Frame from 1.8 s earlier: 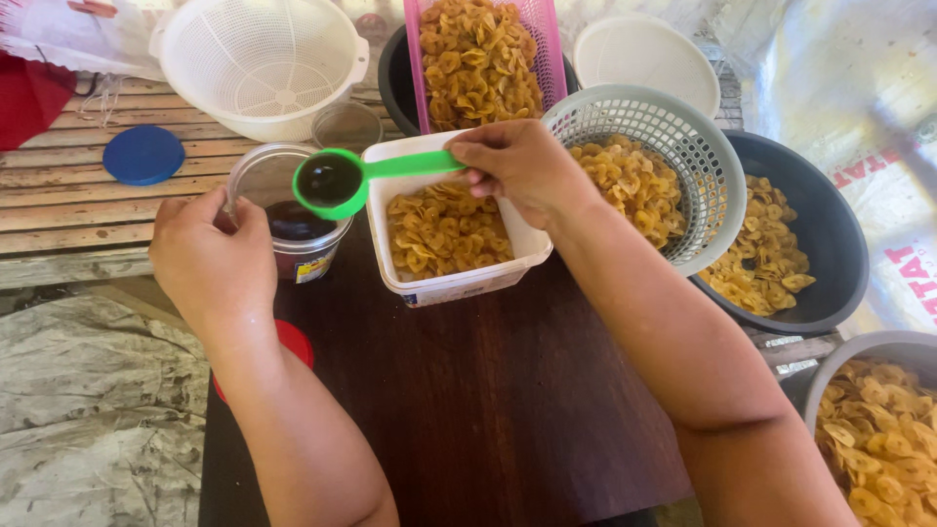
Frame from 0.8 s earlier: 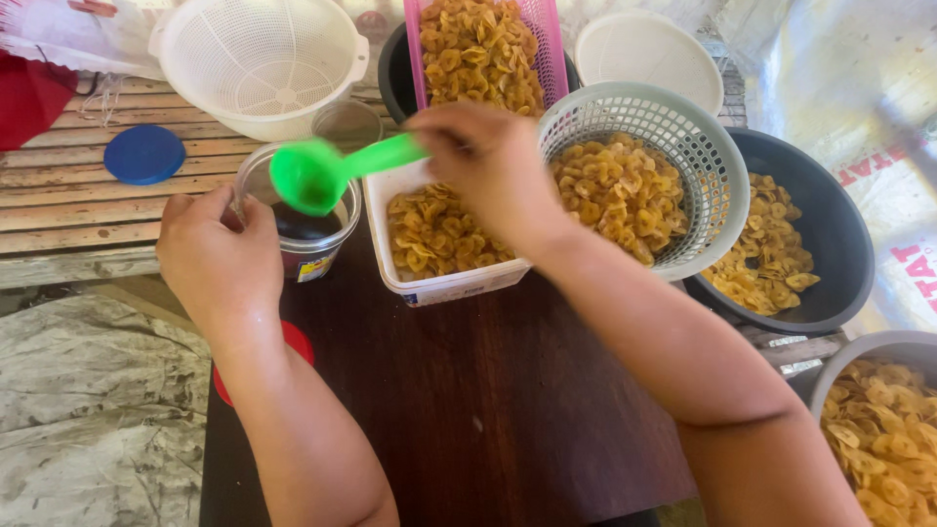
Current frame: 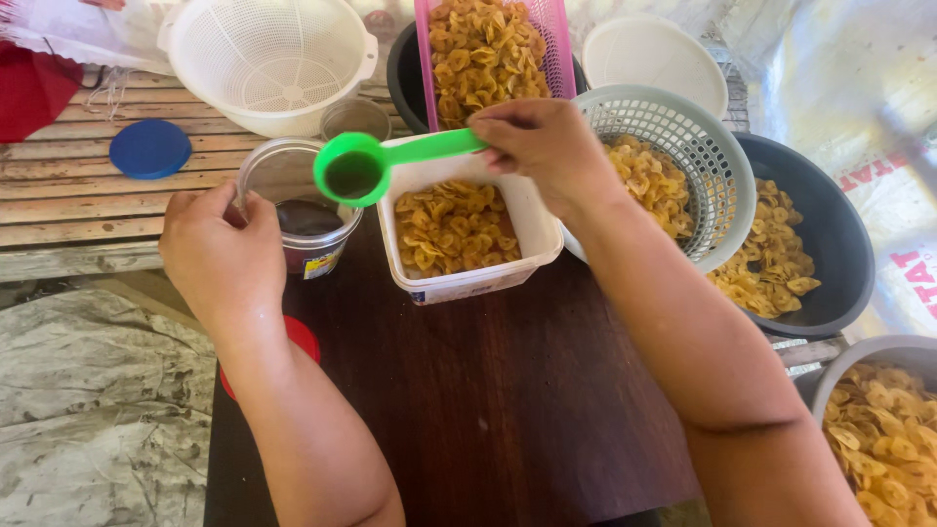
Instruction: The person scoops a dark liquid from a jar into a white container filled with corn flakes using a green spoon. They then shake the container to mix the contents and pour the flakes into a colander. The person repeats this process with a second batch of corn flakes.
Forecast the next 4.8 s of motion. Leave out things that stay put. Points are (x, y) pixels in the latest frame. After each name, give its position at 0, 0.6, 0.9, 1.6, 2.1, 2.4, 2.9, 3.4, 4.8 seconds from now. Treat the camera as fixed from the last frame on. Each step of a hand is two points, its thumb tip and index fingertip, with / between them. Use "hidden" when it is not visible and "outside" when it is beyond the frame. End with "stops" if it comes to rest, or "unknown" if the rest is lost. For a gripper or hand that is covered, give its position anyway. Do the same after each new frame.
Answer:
green plastic measuring spoon: (391, 157) (448, 151) (306, 158) (276, 199) (331, 178) stops
clear plastic jar with yellow label: (303, 211) (282, 210) (273, 212) (254, 199) (259, 189) stops
white square plastic container of flakes: (466, 220) (466, 220) (466, 220) (456, 216) (461, 216) (452, 172) (445, 176) (451, 193) (441, 160)
left hand: (253, 201)/(244, 206) (225, 208)/(220, 212) (204, 213)/(200, 212) (165, 187)/(162, 187) (396, 212)/(378, 229) (376, 188)/(367, 196) (360, 193)/(354, 166) (368, 208)/(370, 192) (351, 197)/(342, 164)
right hand: (478, 122)/(470, 119) (519, 140)/(514, 129) (351, 139)/(344, 119) (515, 196)/(519, 167) (525, 202)/(534, 168) (533, 181)/(550, 120) (535, 176)/(539, 126) (543, 189)/(542, 136) (541, 190)/(546, 131)

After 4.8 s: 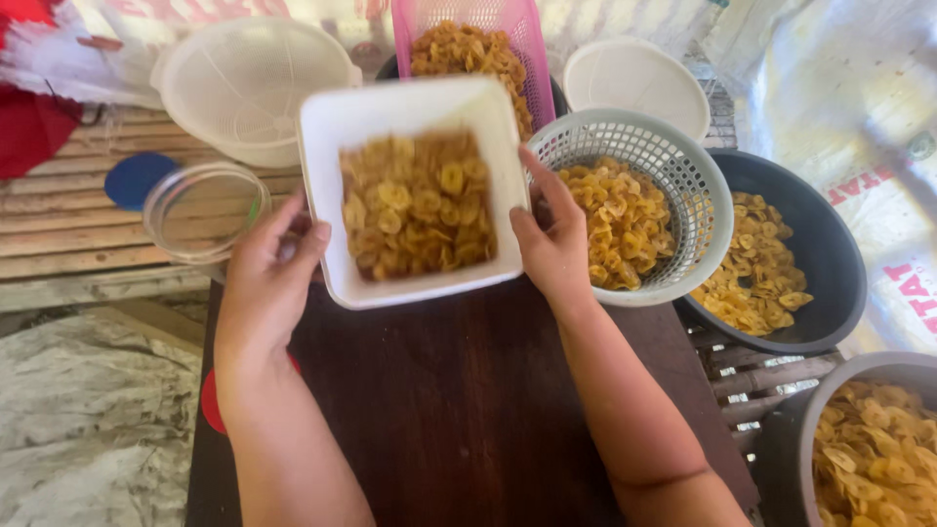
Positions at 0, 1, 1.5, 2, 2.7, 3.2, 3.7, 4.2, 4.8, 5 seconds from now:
white square plastic container of flakes: (414, 193) (419, 220) (427, 243) (427, 243) (426, 190) (430, 213) (432, 229) stops
left hand: (328, 232)/(320, 199) (343, 236)/(344, 218) (348, 246)/(346, 237) (350, 253)/(346, 233) (343, 229)/(335, 203) (350, 235)/(344, 219) (353, 238)/(346, 220) (351, 243)/(345, 237) (349, 241)/(343, 228) (349, 247)/(345, 240)
right hand: (516, 219)/(519, 162) (511, 220)/(509, 170) (510, 226)/(507, 178) (516, 236)/(512, 181) (527, 220)/(530, 161) (520, 222)/(521, 166) (517, 224)/(515, 173) stops

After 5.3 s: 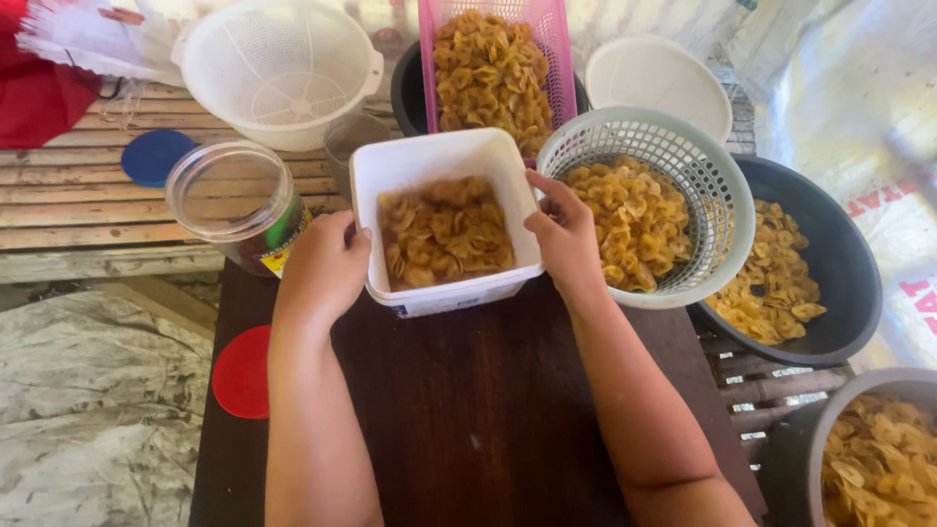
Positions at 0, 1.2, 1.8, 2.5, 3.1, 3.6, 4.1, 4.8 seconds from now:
white square plastic container of flakes: (445, 222) (428, 183) (429, 178) (431, 193) (435, 174) (439, 172) (452, 167) (438, 185)
left hand: (364, 223)/(359, 215) (341, 224)/(337, 208) (342, 221)/(334, 204) (348, 215)/(345, 198) (350, 218)/(345, 198) (352, 210)/(343, 185) (365, 187)/(357, 162) (350, 189)/(345, 168)
right hand: (528, 215)/(527, 164) (524, 212)/(528, 152) (528, 213)/(531, 157) (527, 210)/(529, 153) (533, 211)/(539, 152) (535, 209)/(542, 148) (538, 197)/(548, 137) (529, 207)/(536, 141)

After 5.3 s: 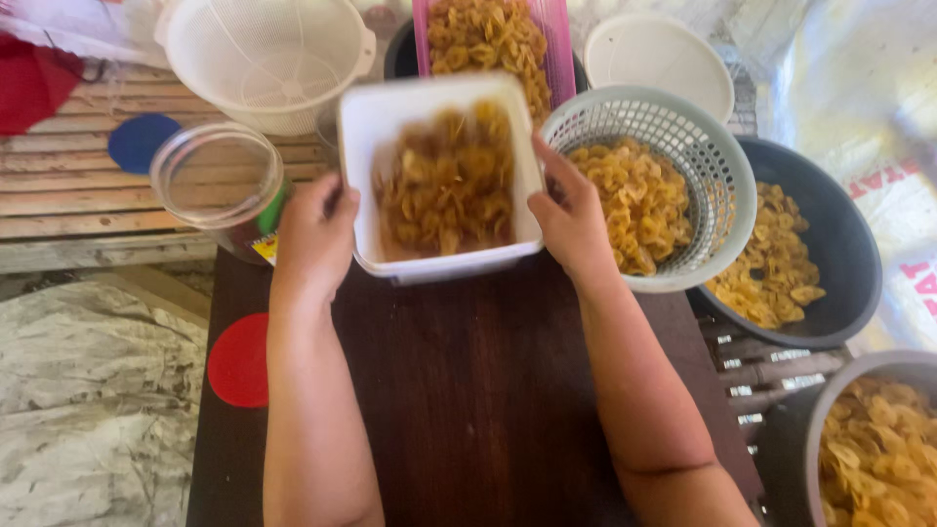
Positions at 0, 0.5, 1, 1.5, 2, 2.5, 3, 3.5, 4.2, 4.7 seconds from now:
white square plastic container of flakes: (441, 177) (440, 145) (447, 154) (450, 161) (445, 178) (444, 206) (442, 185) (438, 164) (433, 183) (445, 205)
left hand: (355, 189)/(354, 172) (351, 180)/(343, 155) (354, 185)/(346, 160) (359, 188)/(350, 163) (356, 183)/(353, 164) (358, 192)/(361, 178) (361, 195)/(359, 183) (350, 197)/(351, 183) (349, 194)/(348, 177) (358, 198)/(359, 189)
right hand: (541, 201)/(544, 137) (541, 197)/(548, 132) (542, 202)/(548, 138) (545, 189)/(549, 128) (535, 194)/(539, 136) (531, 201)/(530, 145) (536, 203)/(538, 147) (532, 203)/(532, 145) stops

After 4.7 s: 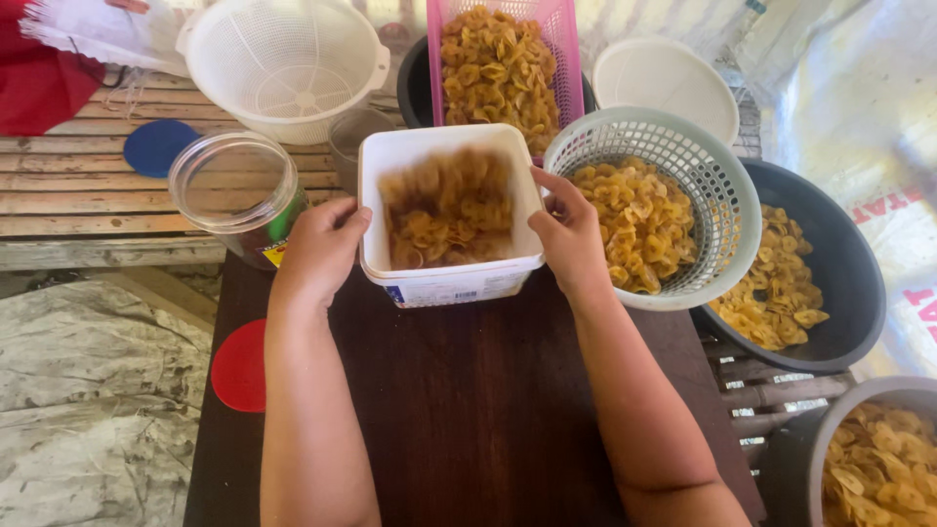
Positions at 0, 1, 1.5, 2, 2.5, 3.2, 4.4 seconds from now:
white square plastic container of flakes: (451, 215) (461, 154) (462, 184) (458, 213) (456, 179) (466, 189) (455, 163)
left hand: (366, 206)/(367, 197) (359, 193)/(356, 169) (374, 198)/(371, 190) (374, 204)/(376, 206) (370, 197)/(368, 178) (375, 199)/(376, 176) (356, 198)/(347, 168)
right hand: (534, 216)/(533, 162) (555, 211)/(567, 152) (546, 208)/(553, 151) (545, 216)/(545, 165) (548, 218)/(552, 164) (555, 212)/(559, 156) (549, 212)/(558, 153)

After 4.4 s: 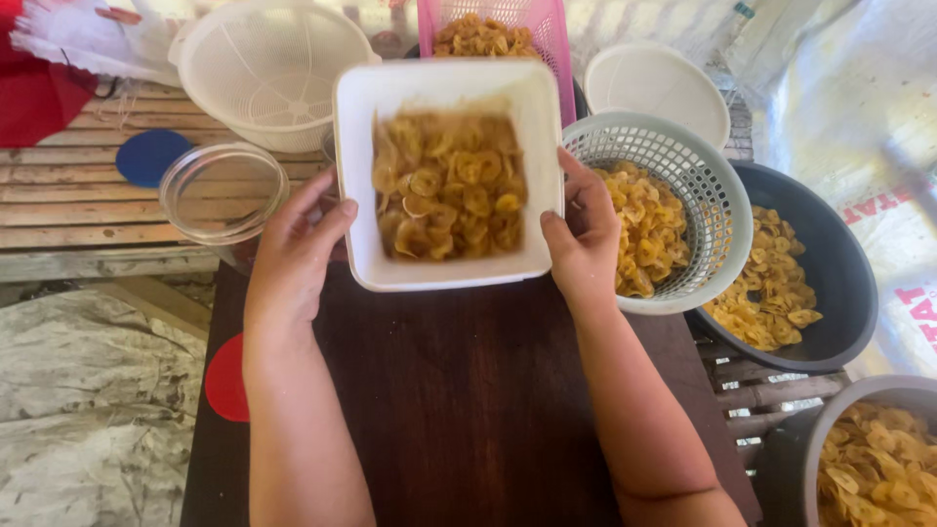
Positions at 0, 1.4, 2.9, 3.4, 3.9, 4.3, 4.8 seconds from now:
white square plastic container of flakes: (449, 174) (449, 176) (446, 177) (443, 183) (448, 200) (440, 184) (441, 174)
left hand: (352, 211)/(343, 181) (357, 206)/(349, 178) (352, 214)/(351, 196) (350, 219)/(348, 201) (355, 220)/(359, 204) (351, 220)/(353, 202) (344, 220)/(345, 197)

